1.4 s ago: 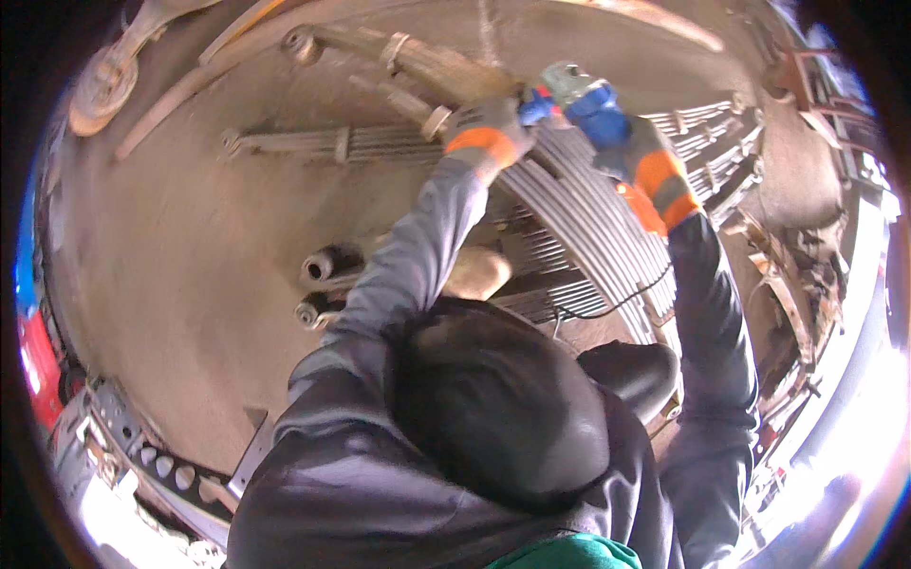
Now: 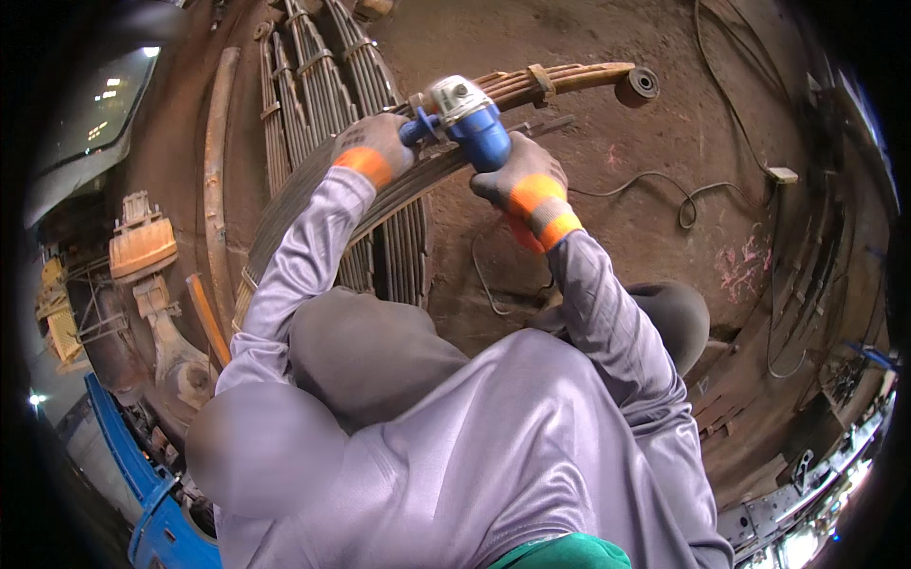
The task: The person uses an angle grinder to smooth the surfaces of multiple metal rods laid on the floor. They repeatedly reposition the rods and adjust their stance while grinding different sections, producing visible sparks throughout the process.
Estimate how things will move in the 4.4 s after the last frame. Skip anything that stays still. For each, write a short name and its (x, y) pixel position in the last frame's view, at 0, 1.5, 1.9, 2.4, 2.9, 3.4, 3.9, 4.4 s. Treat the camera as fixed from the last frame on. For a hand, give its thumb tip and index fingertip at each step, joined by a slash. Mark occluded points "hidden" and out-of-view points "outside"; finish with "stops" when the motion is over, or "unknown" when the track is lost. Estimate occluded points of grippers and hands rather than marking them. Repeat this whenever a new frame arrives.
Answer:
blue angle grinder: (480, 134) (262, 237) (245, 235) (257, 232) (238, 248) (270, 270) (261, 264) (274, 301)
left hand: (405, 150)/(407, 139) (263, 271)/(263, 270) (253, 269)/(250, 270) (255, 270)/(251, 272) (246, 287)/(246, 288) (278, 309)/(277, 311) (275, 303)/(275, 306) (277, 339)/(272, 341)
right hand: (482, 184)/(501, 158) (278, 257)/(268, 231) (262, 257)/(259, 230) (272, 258)/(271, 234) (254, 266)/(258, 248) (287, 290)/(277, 264) (277, 287)/(275, 267) (285, 321)/(283, 300)

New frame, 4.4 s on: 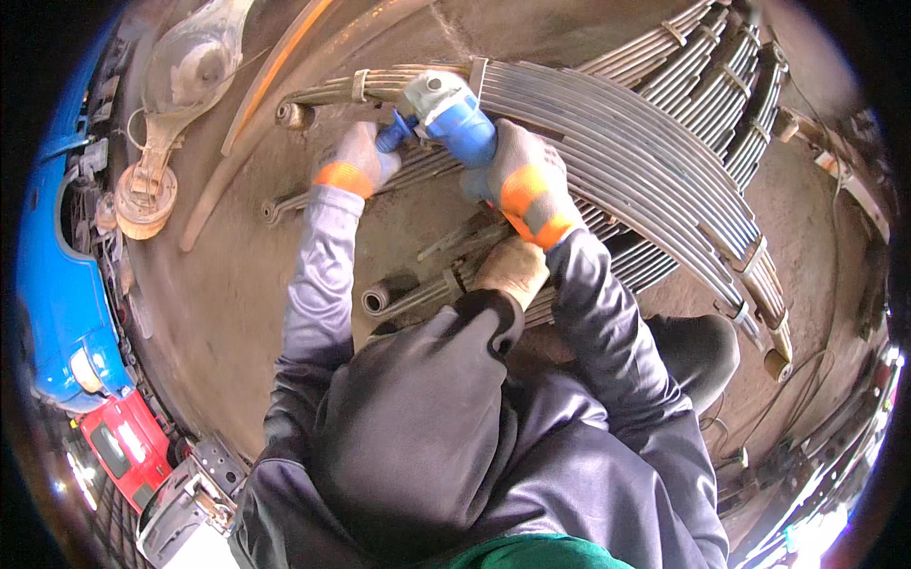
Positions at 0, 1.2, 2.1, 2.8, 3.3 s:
blue angle grinder: (461, 128) (396, 142) (433, 166) (687, 185) (755, 248)
left hand: (393, 152)/(378, 144) (328, 175)/(315, 167) (374, 175)/(362, 164) (651, 137)/(648, 120) (744, 213)/(767, 190)
right hand: (470, 173)/(485, 147) (411, 203)/(423, 180) (453, 222)/(470, 195) (663, 226)/(678, 219) (714, 282)/(724, 257)

